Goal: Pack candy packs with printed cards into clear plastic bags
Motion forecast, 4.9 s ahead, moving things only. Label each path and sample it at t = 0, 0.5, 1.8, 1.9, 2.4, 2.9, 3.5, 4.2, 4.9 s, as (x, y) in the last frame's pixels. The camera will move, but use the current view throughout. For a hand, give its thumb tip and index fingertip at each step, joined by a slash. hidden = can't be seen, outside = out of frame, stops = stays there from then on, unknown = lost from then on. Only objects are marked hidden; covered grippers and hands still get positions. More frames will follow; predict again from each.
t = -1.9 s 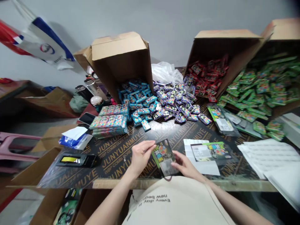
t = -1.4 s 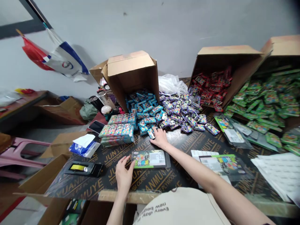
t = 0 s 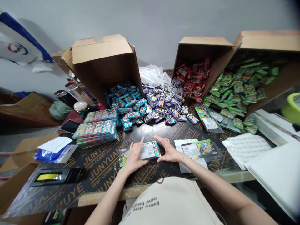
clear plastic bag with printed card: (140, 153) (139, 154) (144, 150) (144, 149) (143, 150) (141, 152) (138, 154) (150, 152) (149, 150)
purple candy pack: hidden (174, 120) (160, 146) (160, 145) hidden hidden hidden hidden hidden
red candy pack: hidden hidden hidden hidden hidden (196, 92) (157, 142) (165, 147) hidden
right hand: (158, 160)/(155, 138) (171, 121)/(177, 113) (161, 161)/(158, 136) (160, 159)/(159, 135) (187, 103)/(192, 98) (196, 96)/(195, 97) (161, 152)/(163, 131) (166, 159)/(163, 138) (240, 120)/(250, 118)

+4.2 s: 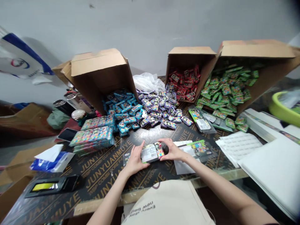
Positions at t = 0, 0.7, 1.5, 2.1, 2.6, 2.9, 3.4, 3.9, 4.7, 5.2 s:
clear plastic bag with printed card: (144, 155) (145, 154) (138, 159) (146, 158) (145, 157) (145, 155) (156, 163) (158, 163) (162, 162) (161, 161)
green candy pack: hidden (241, 120) (159, 152) (162, 153) (160, 150) (157, 146) hidden hidden hidden hidden
left hand: (147, 163)/(144, 141) (148, 159)/(147, 143) (158, 149)/(160, 154) (149, 168)/(147, 144) (148, 168)/(144, 143) (151, 164)/(144, 140) (146, 145)/(150, 147) (152, 145)/(151, 145) (158, 147)/(161, 147) (157, 146)/(160, 146)
right hand: (160, 161)/(157, 141) (229, 119)/(238, 117) (162, 162)/(160, 141) (164, 163)/(160, 143) (165, 161)/(158, 141) (160, 156)/(158, 135) (157, 139)/(160, 133) (163, 142)/(160, 142) (172, 142)/(169, 139) (175, 141)/(176, 141)

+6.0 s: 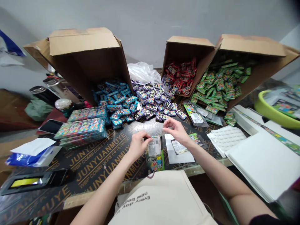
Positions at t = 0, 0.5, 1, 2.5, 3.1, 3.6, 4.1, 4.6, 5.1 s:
clear plastic bag with printed card: (155, 154) (155, 155) (143, 156) (133, 163) (130, 165) (129, 166) (130, 166) (108, 149) (86, 153)
left hand: (152, 139)/(151, 140) (153, 139)/(150, 141) (141, 144)/(139, 136) (132, 147)/(131, 145) (131, 149)/(130, 148) (128, 150)/(128, 150) (131, 149)/(128, 148) (106, 158)/(106, 148) (118, 146)/(117, 139)
right hand: (164, 129)/(165, 127) (151, 136)/(151, 129) (168, 131)/(169, 132) (138, 140)/(138, 132) (136, 143)/(140, 136) (128, 142)/(133, 141) (126, 146)/(133, 144) (165, 123)/(166, 118) (197, 120)/(197, 120)

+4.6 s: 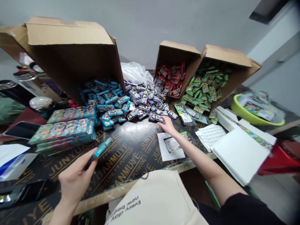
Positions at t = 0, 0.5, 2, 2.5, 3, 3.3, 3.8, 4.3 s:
clear plastic bag with printed card: (99, 152) (72, 159) stops
clear plastic bag with printed card: hidden (185, 112) (139, 148) (139, 150) (140, 144) (146, 154) (148, 157) (148, 157)
stack of bagged printed cards: (185, 114) (188, 114) (179, 118) stops
left hand: (98, 161)/(97, 151) (110, 148)/(109, 141) (144, 150)/(146, 138) (137, 141)/(138, 147) (141, 149)/(141, 145) (139, 142)/(142, 138) (143, 142)/(143, 139) (144, 143)/(143, 143)
right hand: (158, 123)/(159, 118) (187, 119)/(187, 120) (144, 152)/(142, 141) (141, 135)/(140, 135) (145, 140)/(142, 135) (147, 131)/(146, 132) (151, 138)/(148, 136) (151, 140)/(150, 141)

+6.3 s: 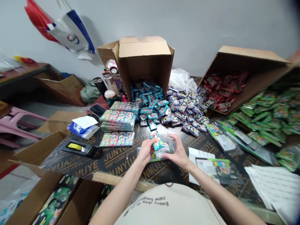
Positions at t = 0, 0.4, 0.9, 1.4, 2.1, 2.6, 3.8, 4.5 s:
clear plastic bag with printed card: (153, 153) (154, 151) (160, 157) (155, 156) (153, 150) (157, 150) hidden hidden
blue candy pack: (157, 141) (177, 144) (176, 154) hidden hidden hidden hidden hidden
purple candy pack: hidden hidden hidden hidden (172, 144) (181, 145) hidden hidden
red candy pack: hidden hidden hidden hidden hidden hidden (220, 101) (212, 103)
left hand: (159, 139)/(160, 141) (168, 162)/(165, 140) (169, 168)/(164, 141) (165, 163)/(161, 139) (174, 140)/(175, 142) (166, 162)/(166, 139) unknown
right hand: (162, 154)/(166, 137) (178, 152)/(178, 139) (179, 161)/(180, 142) (176, 154)/(178, 140) (180, 147)/(176, 140) (180, 153)/(180, 139) (215, 106)/(218, 96) (208, 108)/(215, 99)

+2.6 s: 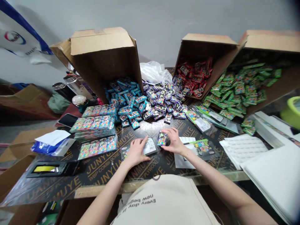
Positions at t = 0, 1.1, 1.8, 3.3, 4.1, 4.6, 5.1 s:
clear plastic bag with printed card: (139, 149) hidden hidden (139, 154) (151, 145) (154, 147) (153, 147)
red candy pack: hidden (194, 88) (186, 92) (161, 152) (163, 140) hidden hidden
right hand: (163, 146)/(161, 132) (190, 94)/(192, 84) (183, 97)/(188, 88) (165, 163)/(160, 136) (162, 149)/(165, 132) (225, 110)/(240, 103) (226, 104)/(226, 101)

